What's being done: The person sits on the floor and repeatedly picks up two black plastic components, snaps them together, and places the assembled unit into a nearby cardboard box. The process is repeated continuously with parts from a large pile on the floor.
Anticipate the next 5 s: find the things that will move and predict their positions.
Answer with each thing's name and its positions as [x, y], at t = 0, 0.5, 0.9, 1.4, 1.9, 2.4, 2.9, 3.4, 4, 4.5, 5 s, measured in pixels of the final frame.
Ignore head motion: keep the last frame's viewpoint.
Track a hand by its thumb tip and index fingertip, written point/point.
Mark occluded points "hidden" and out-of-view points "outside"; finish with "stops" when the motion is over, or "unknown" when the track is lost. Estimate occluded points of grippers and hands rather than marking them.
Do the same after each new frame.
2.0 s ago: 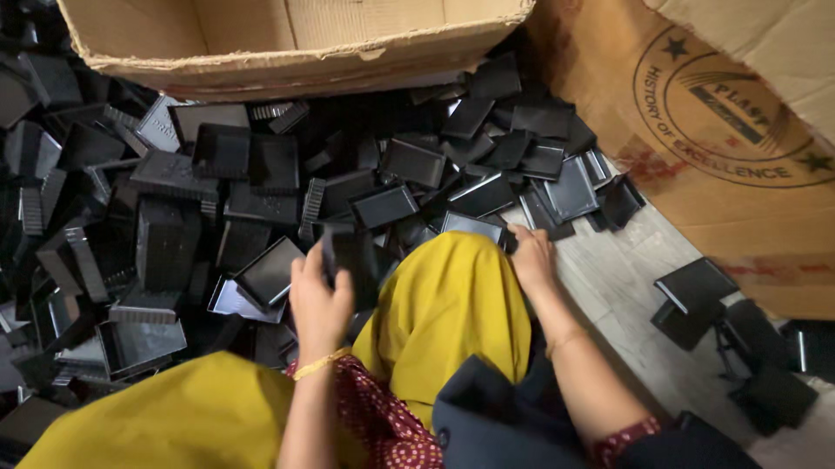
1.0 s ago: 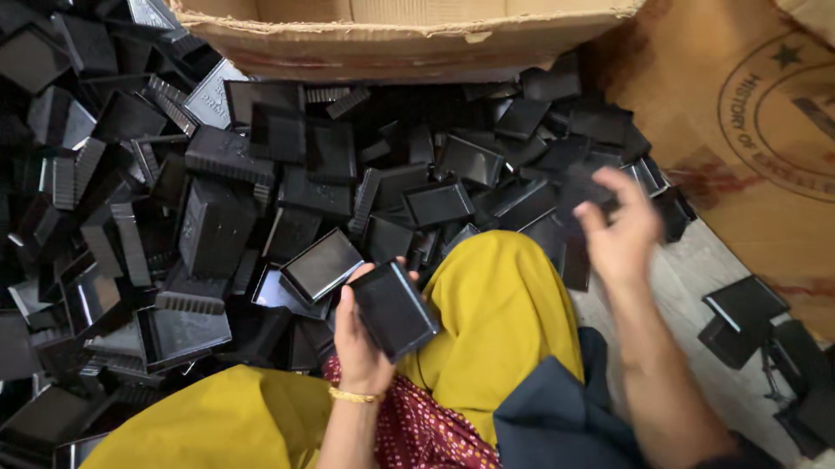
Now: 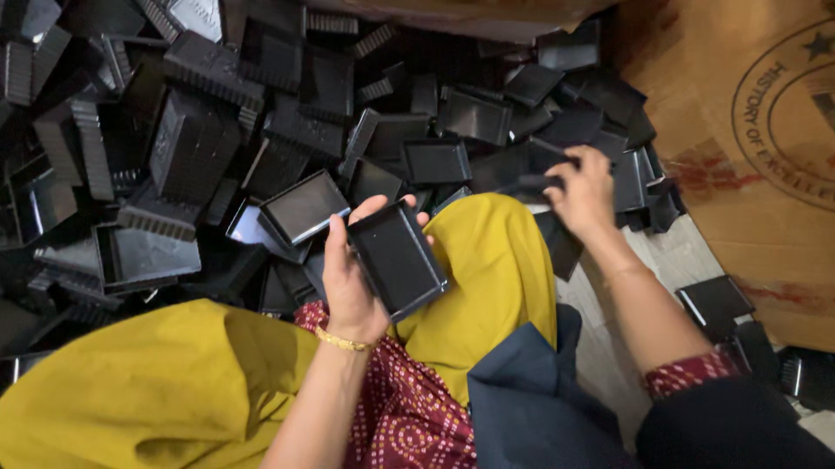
black ribbed plastic tray: [397, 259] [448, 266] [438, 259] [419, 299] hidden hidden hidden hidden hidden hidden hidden
black plastic lid: [545, 169] [471, 257] [456, 251] [426, 289] hidden hidden hidden hidden hidden hidden hidden
black ribbed plastic tray: [374, 186] [374, 186] [374, 186] [374, 186] [396, 205] [402, 248] [448, 258] [434, 280] hidden hidden hidden
black plastic lid: hidden hidden hidden hidden hidden [587, 170] [465, 256] [444, 273] hidden hidden hidden
black ribbed plastic tray: [305, 207] [305, 207] [305, 207] [305, 207] [305, 207] [305, 207] [305, 207] [305, 207] [322, 229] [388, 238] [379, 240]
black plastic lid: hidden hidden hidden hidden hidden hidden [385, 215] [385, 215] [385, 227] [447, 193] [417, 234]
left hand: [331, 217]/[383, 200] [424, 211]/[455, 202] [402, 211]/[441, 201] [371, 235]/[365, 263] [418, 215]/[403, 206] [366, 204]/[412, 189] [427, 217]/[454, 195] [406, 228]/[394, 245] [317, 223]/[298, 192] [371, 211]/[384, 192] [355, 203]/[396, 186]
right hand: [548, 191]/[550, 163] [473, 293]/[489, 232] [457, 309]/[470, 237] [433, 325]/[441, 292] [557, 181]/[546, 134] [558, 213]/[610, 150] [466, 293]/[475, 242] [464, 299]/[464, 267] [403, 215]/[408, 195] [450, 230]/[463, 218] [417, 270]/[424, 222]

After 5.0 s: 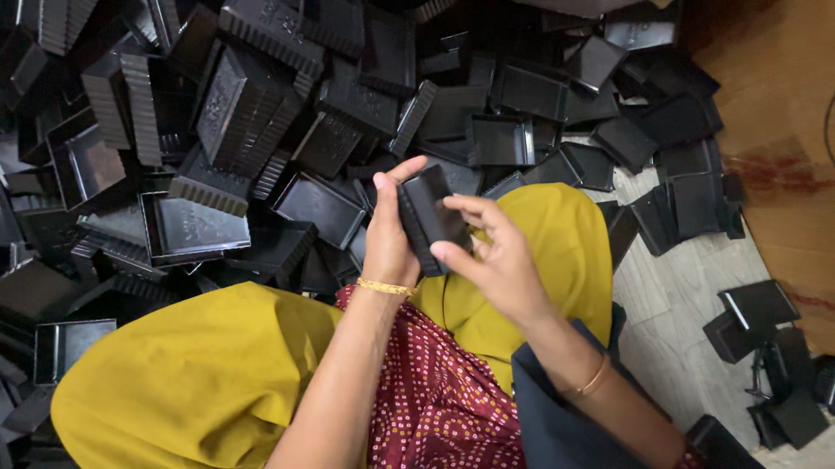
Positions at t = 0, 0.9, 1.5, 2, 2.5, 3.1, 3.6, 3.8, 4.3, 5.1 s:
black ribbed plastic tray: [423, 224] [508, 32] hidden hidden hidden hidden hidden hidden hidden hidden
black plastic lid: [440, 215] [514, 22] hidden hidden hidden hidden hidden hidden hidden hidden
black ribbed plastic tray: hidden hidden [384, 168] [426, 178] [418, 208] [440, 246] [446, 88] hidden hidden hidden
black plastic lid: hidden [446, 182] [434, 145] [461, 168] [445, 197] [449, 240] [453, 81] hidden hidden hidden
black ribbed plastic tray: hidden hidden hidden [373, 115] [373, 115] [373, 115] [373, 115] [384, 115] [387, 187] [408, 215]
black plastic lid: hidden hidden hidden hidden hidden hidden hidden hidden [481, 139] [422, 212]
left hand: [376, 178]/[418, 163] [363, 152]/[370, 152] [365, 187]/[350, 165] [404, 208]/[391, 157] [381, 175]/[419, 149] [413, 181]/[420, 195] [356, 135]/[365, 135] [377, 119]/[331, 83] [351, 175]/[353, 143] [375, 165]/[412, 154]
right hand: [437, 251]/[446, 203] [534, 87]/[547, 80] [464, 179]/[445, 114] [458, 216]/[488, 147] [443, 255]/[465, 184] [460, 265]/[445, 233] [498, 155]/[513, 133] [507, 95]/[514, 54] [498, 154]/[519, 130] [428, 254]/[434, 208]

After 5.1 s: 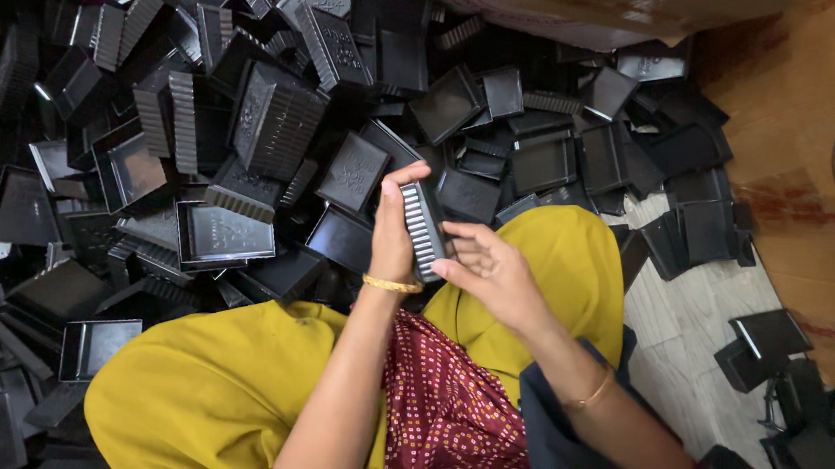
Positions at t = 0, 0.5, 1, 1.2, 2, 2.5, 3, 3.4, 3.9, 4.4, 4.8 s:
black plastic lid: [432, 228] [441, 222] [424, 236] [412, 217] hidden hidden hidden hidden hidden hidden hidden
black ribbed plastic tray: [352, 172] [352, 172] [352, 172] [352, 172] [361, 182] [431, 227] [439, 233] [443, 239] [448, 242] [448, 259] hidden
black plastic lid: [467, 195] [467, 195] [467, 195] [465, 193] [461, 186] [471, 226] [458, 229] [465, 238] [462, 237] [456, 250] hidden
black ribbed plastic tray: hidden hidden hidden hidden hidden hidden [360, 256] [360, 256] [360, 256] [360, 256] [393, 236]
left hand: [388, 181]/[424, 171] [389, 181]/[428, 167] [341, 182]/[379, 209] [332, 175]/[366, 193] [368, 184]/[350, 133] [391, 181]/[425, 179] [416, 186]/[443, 181] [421, 188]/[454, 182] [422, 196]/[454, 188] [422, 191]/[404, 214] [398, 211]/[391, 211]
right hand: [436, 270]/[443, 225] [434, 275]/[451, 226] [439, 280]/[457, 255] [443, 232]/[459, 208] [472, 220]/[479, 184] [459, 242]/[481, 192] [450, 243]/[462, 202] [457, 247]/[464, 207] [454, 252]/[455, 218] [448, 281]/[454, 256] [500, 81]/[491, 74]

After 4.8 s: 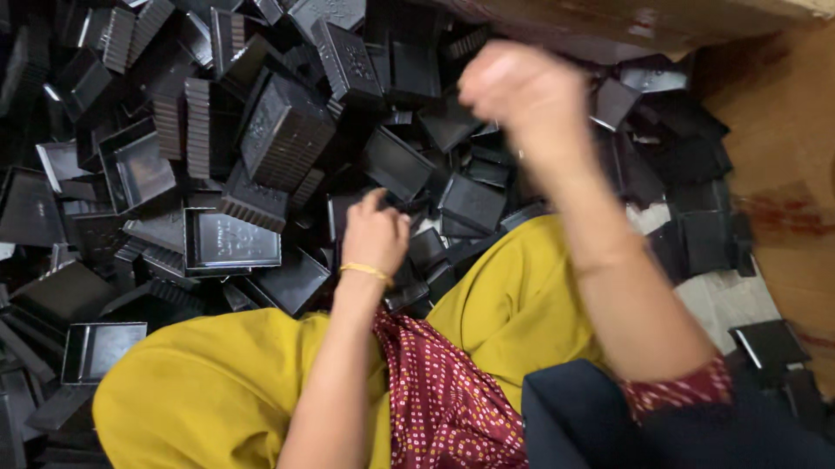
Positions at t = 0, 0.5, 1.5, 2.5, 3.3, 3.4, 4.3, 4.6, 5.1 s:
black ribbed plastic tray: [395, 241] [423, 223] [416, 242] hidden hidden hidden hidden hidden hidden
black plastic lid: hidden [494, 156] [435, 231] hidden hidden hidden hidden hidden hidden
black ribbed plastic tray: hidden hidden [350, 213] [363, 208] [391, 205] [392, 210] [427, 227] [425, 230] hidden
black plastic lid: hidden hidden [474, 200] [474, 200] [451, 201] [447, 202] [439, 224] [434, 221] hidden
left hand: [398, 215]/[392, 215] [423, 238]/[426, 215] [369, 176]/[408, 180] [388, 216]/[380, 183] [339, 170]/[389, 155] [341, 170]/[385, 161] [400, 178]/[434, 170] [390, 170]/[394, 193] [397, 233]/[389, 227]
right hand: [502, 88]/[494, 82] [514, 184]/[520, 164] [437, 281]/[447, 236] [536, 114]/[543, 104] [456, 228]/[460, 188] [453, 230]/[453, 186] [431, 233]/[438, 210] [436, 253]/[440, 252] [551, 68]/[528, 72]

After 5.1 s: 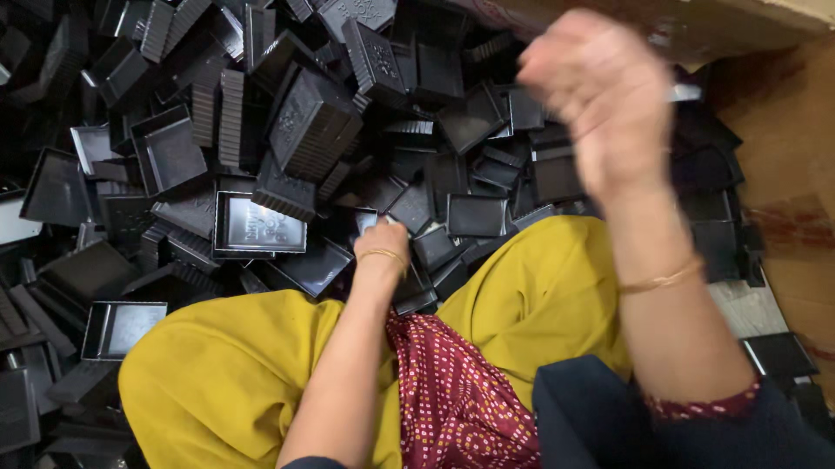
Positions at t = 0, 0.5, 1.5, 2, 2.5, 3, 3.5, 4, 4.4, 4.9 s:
black ribbed plastic tray: [372, 228] [370, 217] [415, 226] [433, 234] [566, 25] hidden hidden hidden hidden hidden
black plastic lid: hidden [417, 233] [441, 205] [438, 228] [571, 17] hidden hidden hidden hidden hidden
black plastic lid: hidden hidden hidden [479, 210] [479, 210] [441, 239] [554, 171] [530, 180] [455, 204] [445, 216]
black ribbed plastic tray: hidden hidden hidden hidden hidden hidden hidden [467, 232] [427, 216] [433, 221]
left hand: [403, 235]/[396, 229] [352, 185]/[352, 175] [381, 181]/[423, 174] [375, 175]/[405, 207] [365, 183]/[369, 183] [387, 201]/[364, 175] [404, 204]/[402, 195] [436, 219]/[438, 209] [403, 186]/[429, 164] [408, 182]/[428, 168]
right hand: [566, 76]/[542, 79] [428, 268]/[418, 245] [444, 237]/[459, 195] [446, 257]/[446, 240] [548, 99]/[556, 101] [466, 237]/[465, 221] [572, 197]/[561, 176] [549, 197]/[538, 174] [458, 240]/[465, 188] [447, 257]/[449, 212]

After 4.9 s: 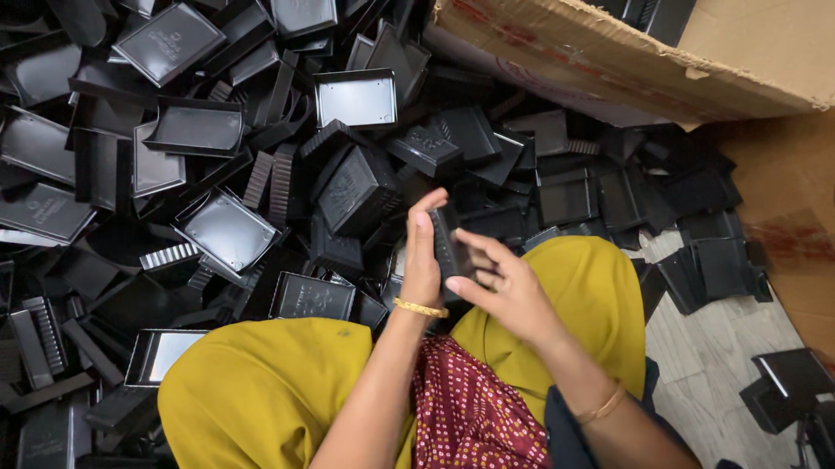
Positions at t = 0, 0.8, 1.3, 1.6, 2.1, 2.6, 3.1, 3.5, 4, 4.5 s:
open cardboard box: [652, 57] [652, 57] [642, 85] [656, 47] [638, 74] stops
black plastic lid: hidden hidden hidden hidden hidden hidden [534, 226] [548, 219] [485, 222] [518, 202]
black ribbed plastic tray: hidden hidden hidden hidden hidden hidden hidden [443, 202] [472, 249] [493, 268]
left hand: [419, 211]/[437, 197] [375, 191]/[391, 182] [399, 172]/[413, 168] [376, 174]/[376, 163] [390, 178]/[359, 135] [428, 290]/[422, 207] [399, 255]/[389, 227] [435, 214]/[431, 191] [465, 229]/[467, 217] [449, 232]/[501, 220]
right hand: [458, 282]/[459, 238] [709, 3]/outside [615, 156]/[646, 156] [619, 116]/[642, 109] [406, 152]/[398, 112] [422, 210]/[425, 151] [546, 231]/[559, 183] [563, 254]/[556, 243] [473, 268]/[498, 231] [490, 252]/[539, 193]

